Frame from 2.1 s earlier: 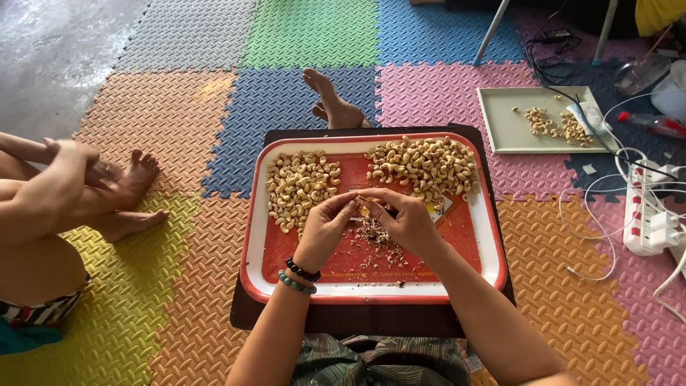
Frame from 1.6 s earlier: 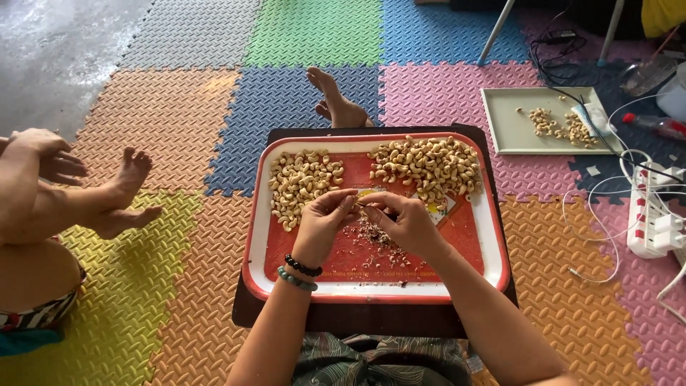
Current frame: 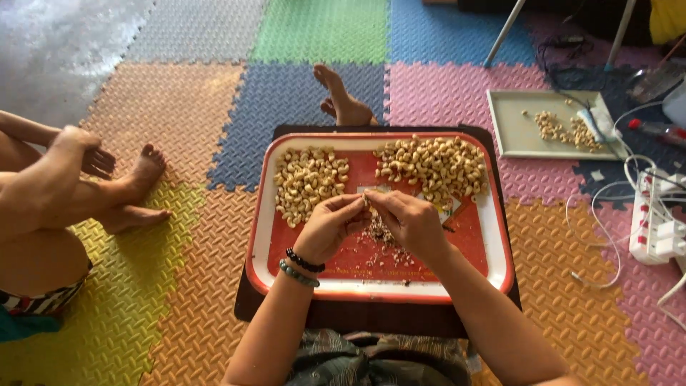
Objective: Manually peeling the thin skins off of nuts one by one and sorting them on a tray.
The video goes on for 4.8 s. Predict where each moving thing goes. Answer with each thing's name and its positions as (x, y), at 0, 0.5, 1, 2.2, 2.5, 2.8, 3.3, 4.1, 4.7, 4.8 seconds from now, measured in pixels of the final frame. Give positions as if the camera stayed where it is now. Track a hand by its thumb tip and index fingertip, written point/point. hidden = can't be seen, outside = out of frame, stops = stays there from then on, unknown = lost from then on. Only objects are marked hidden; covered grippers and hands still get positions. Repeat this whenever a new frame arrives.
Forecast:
small dark peeling knife: (394, 212) (396, 211) (393, 212) (393, 211) (393, 214) (394, 214) (398, 208) (440, 178) (398, 202) (395, 203)
left hand: (359, 202)/(365, 197) (356, 198)/(361, 193) (354, 197)/(359, 191) (355, 198)/(359, 191) (353, 199)/(356, 192) (356, 200)/(358, 195) (357, 201)/(360, 196) (327, 193)/(333, 177) (373, 214)/(374, 196) (371, 213)/(370, 198)
right hand: (373, 202)/(364, 193) (372, 206)/(365, 191) (371, 208)/(364, 194) (370, 208)/(363, 196) (371, 210)/(363, 198) (373, 204)/(366, 198) (377, 203)/(369, 193) (426, 174)/(431, 144) (374, 208)/(384, 169) (373, 210)/(382, 168)

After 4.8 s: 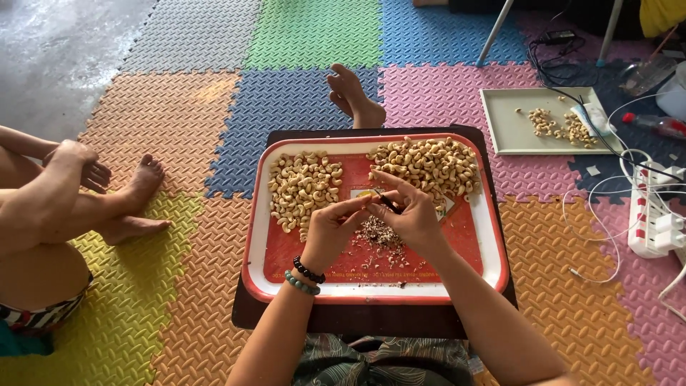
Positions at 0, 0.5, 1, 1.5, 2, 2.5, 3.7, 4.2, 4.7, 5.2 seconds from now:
cashew nut: (371, 199) (367, 199) (368, 198) (368, 197) (356, 192) stops
left hand: (366, 214)/(365, 198) (362, 211)/(359, 203) (364, 209)/(360, 199) (369, 210)/(363, 202) (350, 198)/(352, 183) (352, 199)/(354, 188) (355, 199)/(359, 189) (358, 205)/(357, 193) stops
right hand: (368, 210)/(376, 168) (367, 209)/(373, 164) (368, 206)/(383, 157) (373, 203)/(394, 154) (363, 202)/(358, 184) (365, 202)/(358, 185) (367, 200)/(362, 190) (366, 206)/(360, 192) (369, 206)/(356, 192) (371, 204)/(362, 188)

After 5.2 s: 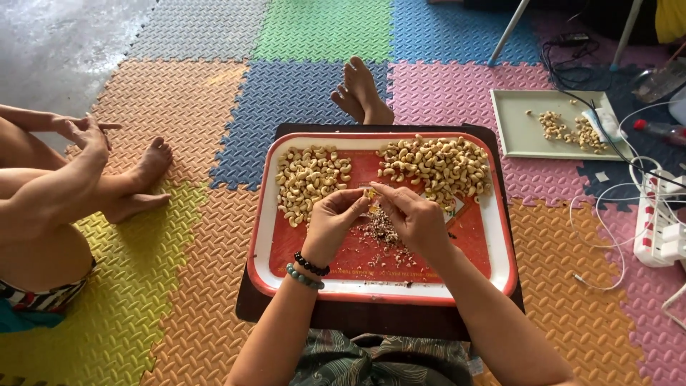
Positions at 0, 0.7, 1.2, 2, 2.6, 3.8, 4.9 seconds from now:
small dark peeling knife: (404, 212) (408, 208) (407, 209) (454, 186) (436, 195) (399, 207) (394, 210)
left hand: (367, 199)/(365, 192) (367, 199)/(367, 196) (368, 200)/(366, 196) (351, 192)/(346, 183) (369, 211)/(369, 203) (362, 203)/(363, 190) (375, 212)/(376, 206)
right hand: (380, 200)/(372, 184) (385, 197)/(375, 185) (382, 202)/(371, 191) (438, 169)/(436, 149) (430, 203)/(421, 173) (382, 217)/(375, 179) (379, 222)/(370, 187)

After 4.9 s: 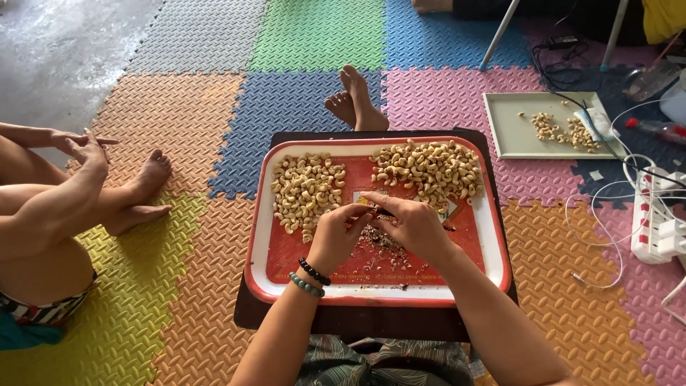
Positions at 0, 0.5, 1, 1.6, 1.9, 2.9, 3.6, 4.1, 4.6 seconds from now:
cashew nut: (372, 213) (365, 209) (359, 200) (362, 197) (362, 197) (361, 194) (370, 214) stops
left hand: (369, 216)/(370, 209) (364, 208)/(364, 196) (352, 201)/(356, 190) (355, 204)/(355, 187) (354, 203)/(356, 187) (353, 202)/(357, 191) (369, 227)/(370, 213) (366, 227)/(365, 207) (366, 228)/(364, 213)
right hand: (373, 225)/(363, 191) (365, 216)/(365, 181) (367, 209)/(358, 194) (370, 208)/(361, 189) (370, 208)/(362, 190) (375, 200)/(366, 191) (384, 220)/(373, 205) stops

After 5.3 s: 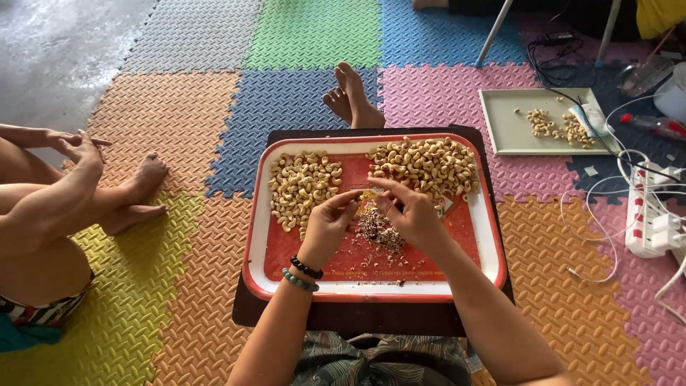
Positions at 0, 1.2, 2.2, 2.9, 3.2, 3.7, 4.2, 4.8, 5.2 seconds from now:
small dark peeling knife: (396, 203) (392, 216) (392, 213) (392, 210) (387, 218) (398, 207) (393, 213) stops
cashew nut: (361, 198) (358, 202) (359, 200) (360, 198) (368, 216) (361, 200) stops
left hand: (356, 206)/(359, 194) (351, 203)/(359, 201) (352, 202)/(360, 197) (351, 203)/(359, 196) (367, 223)/(370, 216) (358, 209)/(360, 198) (362, 211)/(359, 195) (366, 214)/(363, 202) (365, 212)/(361, 200)
right hand: (375, 197)/(369, 181) (369, 208)/(361, 197) (371, 203)/(364, 197) (370, 202)/(363, 194) (382, 221)/(371, 211) (379, 200)/(370, 185) (371, 210)/(365, 193) (373, 206)/(366, 198) (370, 209)/(364, 199)

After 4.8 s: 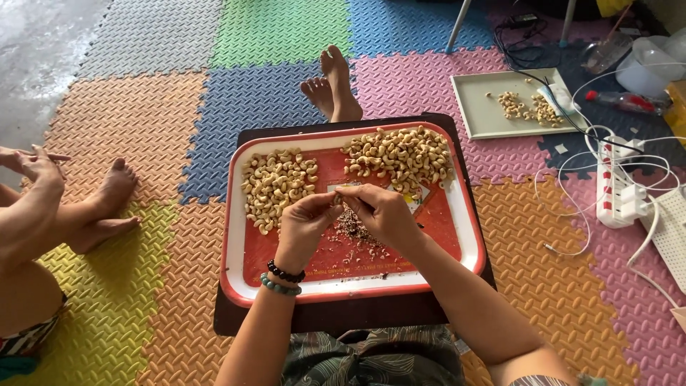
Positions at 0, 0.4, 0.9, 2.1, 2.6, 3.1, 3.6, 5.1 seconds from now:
left hand: (341, 209)/(337, 196) (339, 206)/(335, 195) (339, 208)/(334, 194) (340, 207)/(336, 195) (339, 206)/(336, 193) (335, 203)/(333, 192) (324, 195)/(324, 185) (334, 203)/(332, 187)

